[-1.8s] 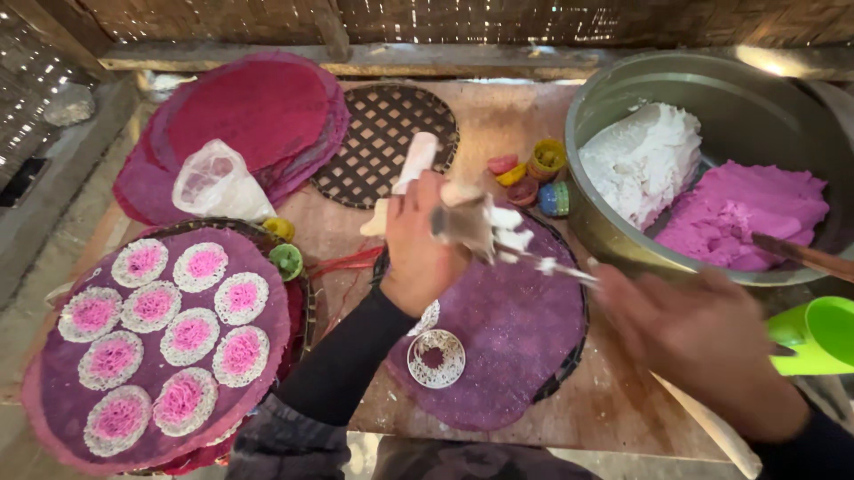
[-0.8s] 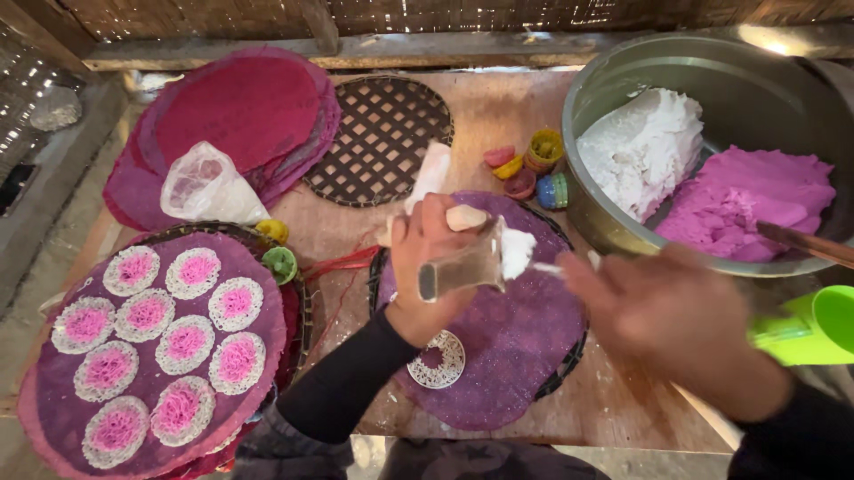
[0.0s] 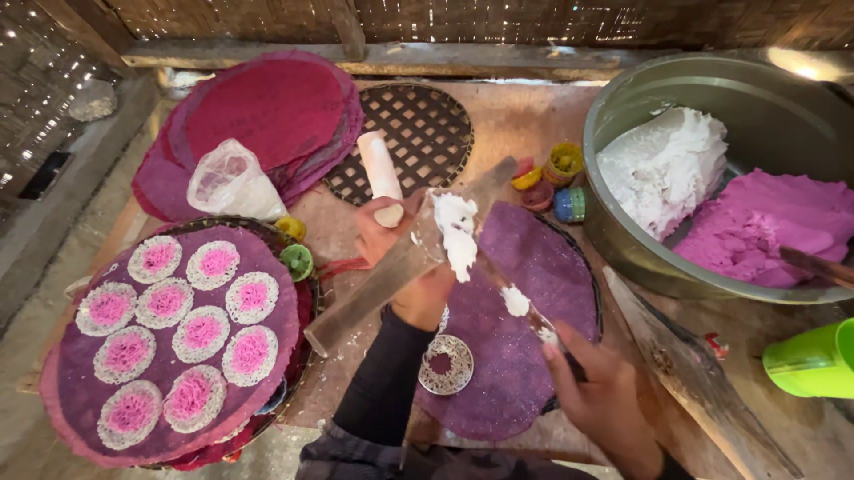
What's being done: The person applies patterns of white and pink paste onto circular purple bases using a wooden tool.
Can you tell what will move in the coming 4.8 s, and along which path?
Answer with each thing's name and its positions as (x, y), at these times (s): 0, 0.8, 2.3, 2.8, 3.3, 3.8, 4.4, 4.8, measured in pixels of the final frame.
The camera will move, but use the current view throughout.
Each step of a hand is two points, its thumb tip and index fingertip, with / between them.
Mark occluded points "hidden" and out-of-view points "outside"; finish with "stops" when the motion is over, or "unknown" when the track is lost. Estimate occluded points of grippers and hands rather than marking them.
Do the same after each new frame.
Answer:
dark wooden press handle with barrel: (430, 243) (300, 240) (444, 359) (440, 337) (429, 347) (414, 362) (453, 350) (445, 341)
light wooden plunger: (382, 187) (388, 193) (537, 326) (487, 305) (463, 322) (448, 342) (517, 334) (486, 315)
metal spatula knife: (527, 313) (694, 189) (615, 238) stops
left hand: (446, 215)/(418, 202) (276, 239)/(293, 206) (468, 403)/(465, 355) (468, 370)/(449, 315) (276, 288)/(337, 278) (300, 300)/(321, 319) (312, 294)/(376, 269) (477, 365)/(460, 308)
right hand: (550, 347)/(554, 323) (735, 239)/(747, 248) (540, 407)/(543, 290) (534, 360)/(515, 360) (529, 335)/(529, 346) (500, 351)/(517, 365) (548, 348)/(560, 371) (546, 364)/(535, 350)

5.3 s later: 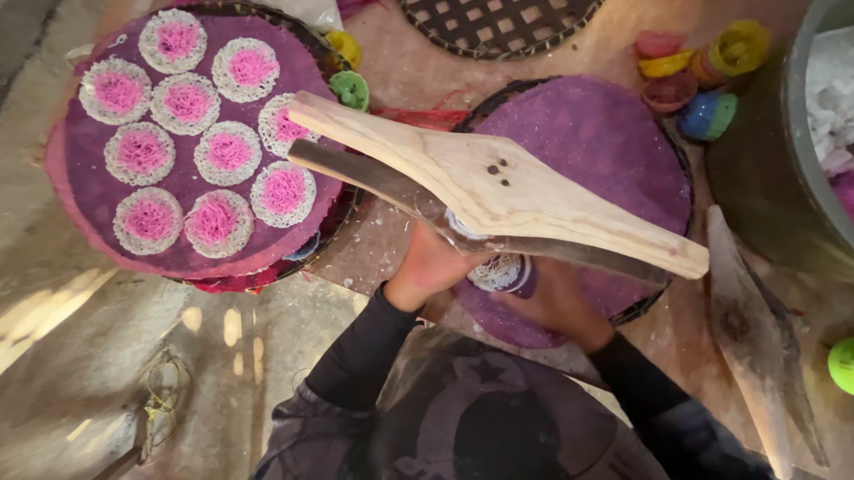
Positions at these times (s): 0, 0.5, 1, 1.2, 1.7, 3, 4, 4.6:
dark wooden press handle with barrel: (456, 224) (491, 238) (579, 266) (566, 275) (532, 280) (554, 273) (454, 259) (414, 235)
light wooden plunger: (499, 184) (540, 213) (641, 258) (623, 265) (572, 269) (601, 267) (461, 220) (410, 195)
thin white ring mold: (499, 267) (545, 286) (545, 286) (545, 286) (545, 286) (545, 286) (613, 274) (492, 274)
woven tray with purple mat: (568, 211) (568, 211) (568, 211) (568, 211) (568, 211) (568, 211) (568, 211) (549, 219)
left hand: (501, 246)/(481, 192) (539, 269)/(520, 192) (400, 149)/(539, 102) (433, 145)/(505, 170) (427, 176)/(449, 210) (444, 180)/(488, 191) (489, 259)/(481, 224) (458, 234)/(435, 195)
right hand: (499, 299)/(514, 243) (615, 303)/(595, 245) (692, 322)/(671, 308) (664, 294)/(649, 324) (613, 298)/(611, 288) (642, 304)/(681, 325) (592, 311)/(643, 236) (664, 207)/(711, 179)

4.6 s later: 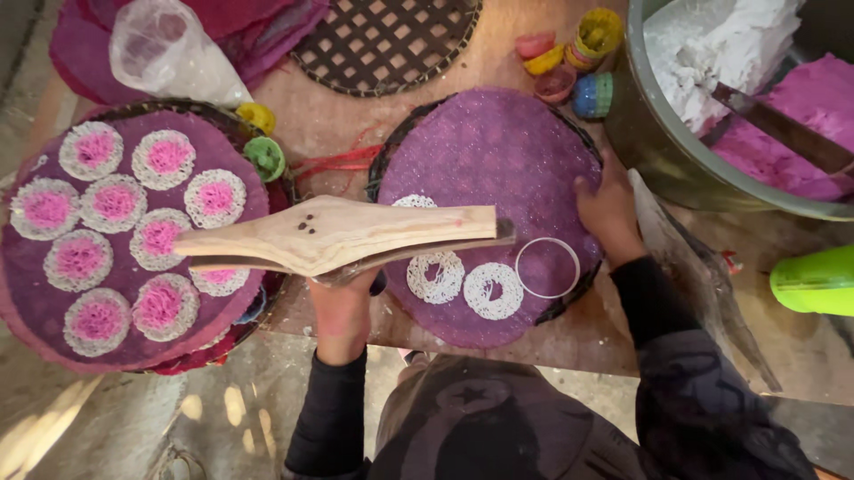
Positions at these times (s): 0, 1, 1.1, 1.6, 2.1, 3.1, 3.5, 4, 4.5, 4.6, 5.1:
dark wooden press handle with barrel: (340, 269) (313, 235) (319, 236) (399, 247) (416, 245) (409, 290) (413, 297) (432, 284) (458, 275) (459, 273) (466, 241)
light wooden plunger: (327, 233) (296, 194) (305, 196) (440, 226) (450, 214) (428, 264) (433, 272) (451, 258) (493, 260) (494, 257) (509, 233)
thin white ring mold: (547, 267) (547, 267) (547, 267) (547, 267) (547, 267) (547, 267) (547, 267) (547, 267) (547, 267) (547, 267) (440, 292)
left hand: (382, 258)/(351, 227) (354, 219)/(316, 183) (366, 224)/(328, 188) (459, 256)/(441, 218) (455, 270)/(442, 234) (258, 227)/(288, 258) (271, 240)/(301, 267) (280, 231)/(315, 258) (449, 263)/(452, 249) (452, 260)/(457, 254) (439, 282)/(441, 265)
right hand: (578, 181)/(610, 146) (589, 290)/(583, 274) (591, 295)/(580, 278) (520, 283)/(513, 260) (509, 255)/(509, 282) (480, 263)/(521, 286) (480, 271)/(535, 292) (502, 266)/(534, 261) (534, 277)/(545, 279) (536, 276)/(540, 276) (553, 262)/(547, 260)

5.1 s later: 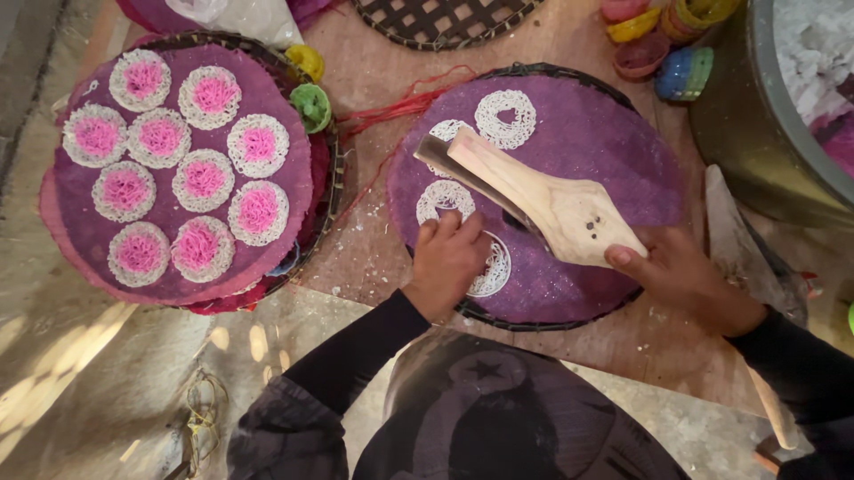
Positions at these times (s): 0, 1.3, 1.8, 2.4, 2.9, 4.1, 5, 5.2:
dark wooden press handle with barrel: (518, 216) (493, 232) (567, 276) (614, 248) (601, 247) (632, 282) (591, 150) (574, 147)
light wooden plunger: (567, 213) (639, 296) (715, 145) (666, 127) (633, 134) (628, 138) (578, 14) (594, 10)
metal spatula knife: outside outside outside outside outside outside outside (749, 204)
thin white ring mold: (480, 265) hidden hidden hidden hidden hidden (480, 248) (480, 248)
left hand: (483, 255)/(488, 239) (477, 284)/(492, 246) (591, 300)/(596, 220) (673, 223)/(694, 180) (654, 219)/(653, 181) (637, 222)/(616, 196) (619, 95)/(608, 68) (626, 94)/(600, 78)
right hand: (613, 252)/(604, 248) (615, 308)/(646, 316) outside (676, 307)/(705, 242) (676, 280)/(707, 263) outside outside (844, 249)/(798, 240)

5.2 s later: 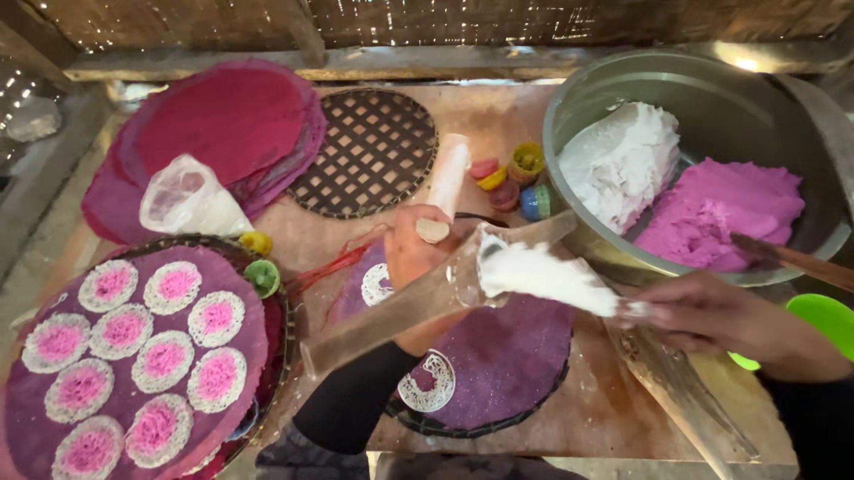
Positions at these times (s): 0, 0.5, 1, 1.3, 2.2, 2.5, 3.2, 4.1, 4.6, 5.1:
dark wooden press handle with barrel: (456, 283) (451, 288) (436, 268) (358, 241) (343, 306) (389, 329) (434, 372) (438, 354) (415, 355) (432, 373)
light wooden plunger: (440, 200) (414, 202) (382, 199) (369, 184) (488, 349) (554, 291) (480, 339) (475, 333) (443, 337) (463, 350)
metal spatula knife: (594, 296) (523, 290) (543, 293) (611, 247) (667, 196) stops
left hand: (477, 243)/(458, 236) (473, 250)/(460, 245) (425, 216)/(401, 218) (338, 218)/(354, 206) (375, 285)/(369, 256) (431, 348)/(411, 317) (470, 400)/(449, 361) (312, 283)/(340, 293) (287, 288)/(313, 294) (303, 308)/(342, 292)
right hand: (659, 313)/(636, 314) (552, 313)/(552, 276) (558, 328)/(564, 307) (646, 281)/(654, 268) (479, 359)/(500, 311) (550, 341)/(543, 273) (499, 406)/(492, 311) (531, 338)/(551, 371) (484, 348)/(514, 362) (512, 357)/(552, 385)

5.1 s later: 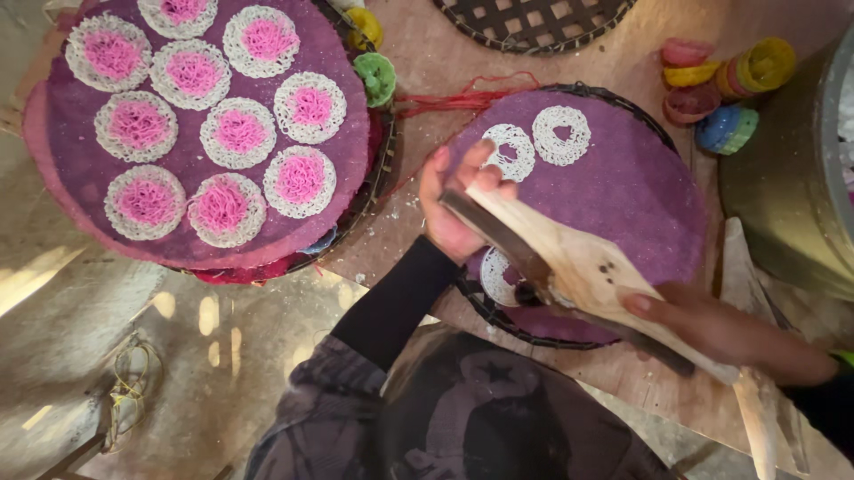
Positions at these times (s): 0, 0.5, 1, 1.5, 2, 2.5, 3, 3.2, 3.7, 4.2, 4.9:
dark wooden press handle with barrel: (540, 277) (550, 242) (501, 239) (497, 233) (476, 196) (589, 183) (590, 186) (570, 184) (562, 191) (569, 175) (597, 179)
light wooden plunger: (590, 271) (628, 238) (568, 224) (556, 202) (504, 139) (656, 165) (650, 172) (620, 176) (610, 180) (611, 162) (659, 181)
thin white ring mold: (510, 276) (510, 276) (512, 285) (537, 252) (560, 221) (555, 210) (550, 199) stops
left hand: (432, 144)/(488, 145) (585, 282)/(594, 200) (550, 267)/(541, 200) (545, 258)/(531, 189) (519, 223)/(506, 171) (601, 234)/(621, 120) (476, 26)/(535, 64) (470, 42)/(497, 91) (462, 61)/(484, 97) (474, 53)/(481, 89) (489, 91)/(560, 55)
right hand: (628, 297)/(644, 337) (633, 302)/(609, 282) (530, 303)/(538, 264) (498, 318)/(532, 252) (542, 247)/(565, 202) (699, 259)/(656, 229) (690, 201)/(668, 238) (659, 202)/(644, 228) (640, 198)/(649, 240) (644, 190)/(683, 221) (696, 211)/(695, 227)

